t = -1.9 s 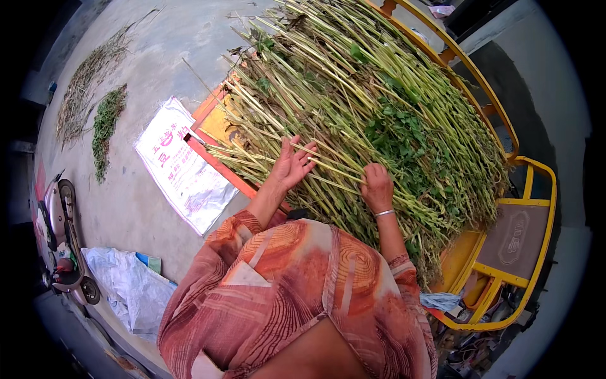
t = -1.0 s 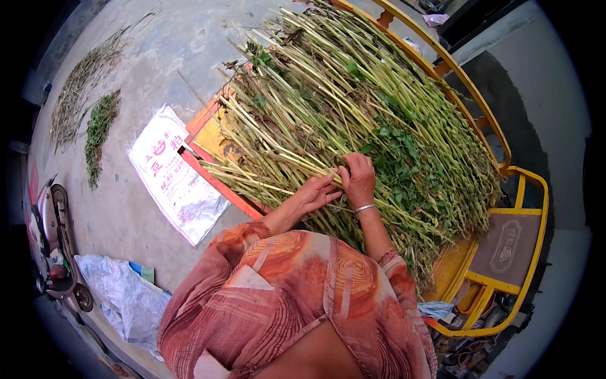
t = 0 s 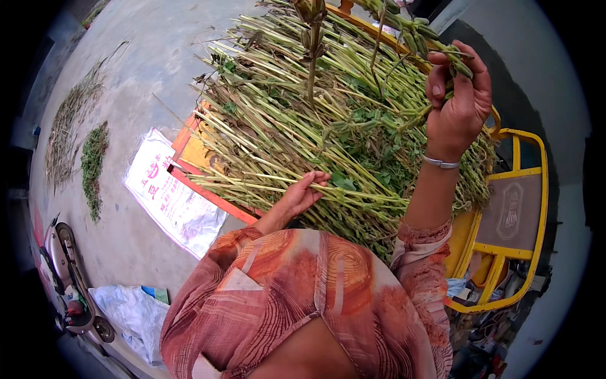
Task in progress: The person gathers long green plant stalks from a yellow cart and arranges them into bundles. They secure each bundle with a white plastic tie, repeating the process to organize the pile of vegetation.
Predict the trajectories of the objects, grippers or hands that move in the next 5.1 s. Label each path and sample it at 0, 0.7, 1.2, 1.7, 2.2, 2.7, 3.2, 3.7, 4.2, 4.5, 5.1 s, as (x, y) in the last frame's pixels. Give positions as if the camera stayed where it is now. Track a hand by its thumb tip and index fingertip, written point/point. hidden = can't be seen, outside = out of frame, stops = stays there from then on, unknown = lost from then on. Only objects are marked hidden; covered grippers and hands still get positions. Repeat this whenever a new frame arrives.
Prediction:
bundle of long green stalks: (331, 190) (337, 198) (322, 199) (305, 190) (300, 178) (297, 174) (299, 188) (287, 211) (296, 200) (298, 192) (316, 180)
brownish stalk with seed pods: (379, 33) (397, 167) (397, 167) hidden hidden hidden hidden hidden hidden hidden hidden
left hand: (312, 173)/(322, 174) (308, 177)/(319, 177) (306, 182)/(318, 179) (283, 167)/(294, 167) (270, 145)/(279, 135) (270, 145)/(283, 143) (258, 155)/(269, 154) (252, 190)/(260, 201) (265, 177)/(274, 173) (287, 177)/(290, 175) (285, 154)/(283, 136)
right hand: (464, 64)/(458, 44) (421, 201)/(428, 182) (414, 170)/(417, 169) (322, 192)/(317, 179) (333, 157)/(330, 147) (325, 167)/(323, 161) (338, 194)/(335, 188) (310, 192)/(312, 188) (303, 185)/(309, 182) (324, 168)/(334, 156) (349, 191)/(346, 183)

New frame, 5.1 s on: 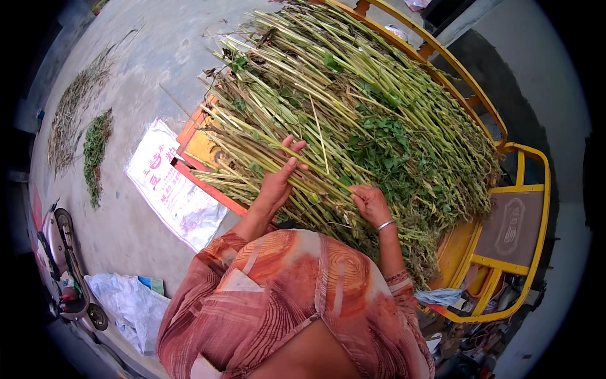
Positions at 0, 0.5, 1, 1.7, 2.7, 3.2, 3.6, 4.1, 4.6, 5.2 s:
bundle of long green stalks: (322, 185) (314, 177) (333, 162) (318, 161) hidden hidden hidden hidden hidden hidden
thin vine with broad green leaves: hidden hidden hidden (241, 161) (155, 60) (267, 1) (253, 22) (144, 3) hidden hidden
left hand: (293, 157)/(292, 138) (291, 157)/(297, 153) (252, 156)/(250, 146) (220, 121)/(229, 135) unknown
right hand: (354, 197)/(351, 189) (312, 185)/(323, 141) (347, 175)/(342, 157) (321, 180)/(337, 148) (303, 182)/(304, 172) (286, 95)/(311, 60) (365, 72)/(365, 79) (383, 89)/(395, 98) (383, 192)/(405, 185) (428, 291)/(421, 293)

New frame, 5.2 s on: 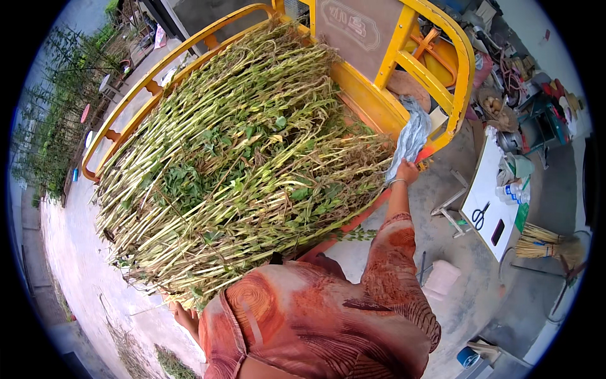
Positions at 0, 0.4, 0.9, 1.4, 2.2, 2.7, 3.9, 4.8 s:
white plastic tie strip: hidden (410, 157) (413, 150) (348, 149) (164, 151) (158, 172) stops
thin vine with small leaves: hidden hidden hidden hidden hidden hidden (185, 261) (116, 335)
left hand: (176, 299)/(178, 300) (216, 228)/(214, 222) (391, 185)/(385, 186) (285, 157)/(293, 166) (180, 208)/(180, 211) (158, 252)/(154, 249) (169, 277)/(177, 275) (72, 349)/(74, 343)
right hand: (405, 156)/(405, 165) (433, 163)/(427, 164) (407, 154)/(401, 154) (280, 139)/(271, 147) (154, 108)/(165, 104) (203, 177)/(198, 167) (203, 223)/(202, 219) (208, 189)/(217, 190)

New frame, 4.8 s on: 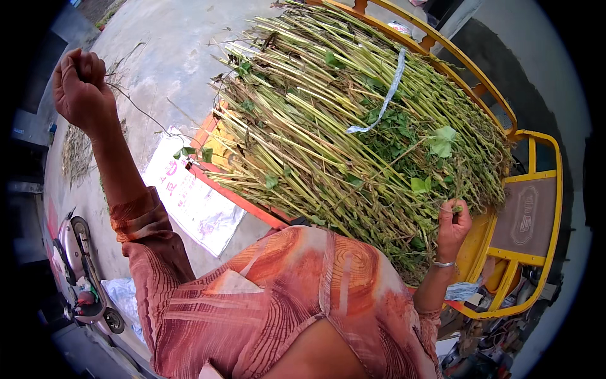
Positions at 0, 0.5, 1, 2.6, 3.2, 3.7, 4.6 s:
thin vine with small leaves: (161, 128) (121, 137) (83, 149) hidden hidden hidden hidden
thin stalk with tangled leaves: hidden hidden hidden (389, 193) (377, 204) (421, 215) (384, 194)
right hand: (448, 203)/(447, 210) (353, 208)/(359, 203) (343, 203)/(343, 194) (416, 194)/(417, 196) (416, 200)/(412, 200) (476, 220)/(474, 216) (454, 225)/(450, 221)

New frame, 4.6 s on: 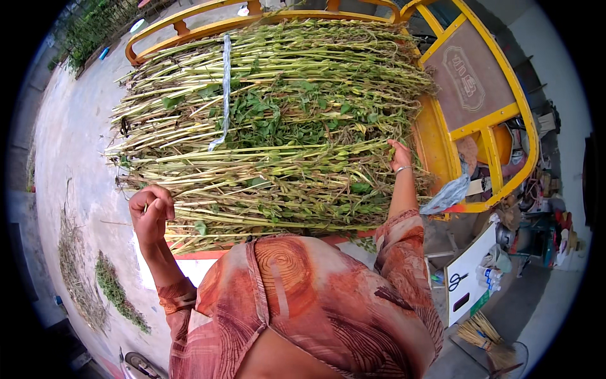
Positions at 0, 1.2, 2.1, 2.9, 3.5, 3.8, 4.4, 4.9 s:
bundle of long green stalks: hidden hidden hidden (225, 181) (235, 187) (231, 193) (253, 184) (315, 109)
thin stalk with tangled leaves: (279, 175) (402, 127) (200, 179) hidden hidden hidden hidden hidden
left hand: (158, 205)/(156, 215) (239, 78)/(263, 82) (103, 236)/(109, 234) (186, 195)/(193, 197) (186, 191)/(195, 183) (177, 197)/(181, 187) (192, 238)/(176, 177) (197, 172)/(204, 176)
right hand: (396, 140)/(390, 139) (417, 184)/(413, 177) (386, 266)/(387, 266) (240, 187)/(231, 173) (228, 179)/(227, 150) (244, 213)/(235, 184) (270, 185)/(260, 170) (293, 130)/(292, 112)

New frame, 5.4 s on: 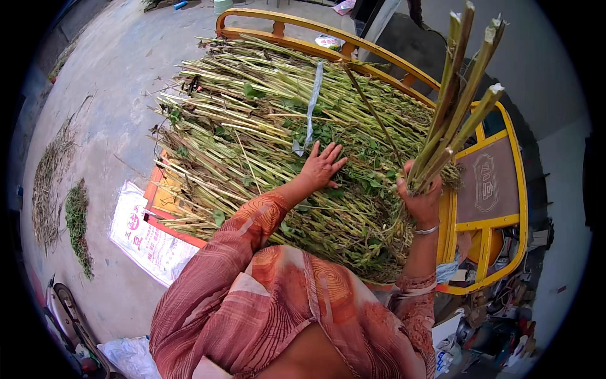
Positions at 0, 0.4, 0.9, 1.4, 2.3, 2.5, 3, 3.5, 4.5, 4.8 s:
bundle of long green stalks: (423, 171) (527, 205) (548, 175) (566, 141) (321, 93) (313, 76) (306, 108) stops
clump of leafy green weeds: (336, 152) (336, 152) (336, 152) (336, 152) (336, 152) (336, 152) (336, 152) (336, 152) (328, 153) (343, 186)
left hand: (334, 188)/(347, 160) (329, 187)/(339, 165) (327, 187)/(336, 168) (330, 194)/(337, 176) (328, 196)/(334, 178) (326, 195)/(333, 176) (325, 195)/(331, 178) (321, 188)/(325, 174) (305, 121)/(304, 95) (303, 119)/(303, 95)
right hand: (404, 178)/(411, 166) (535, 182)/(537, 179) unknown

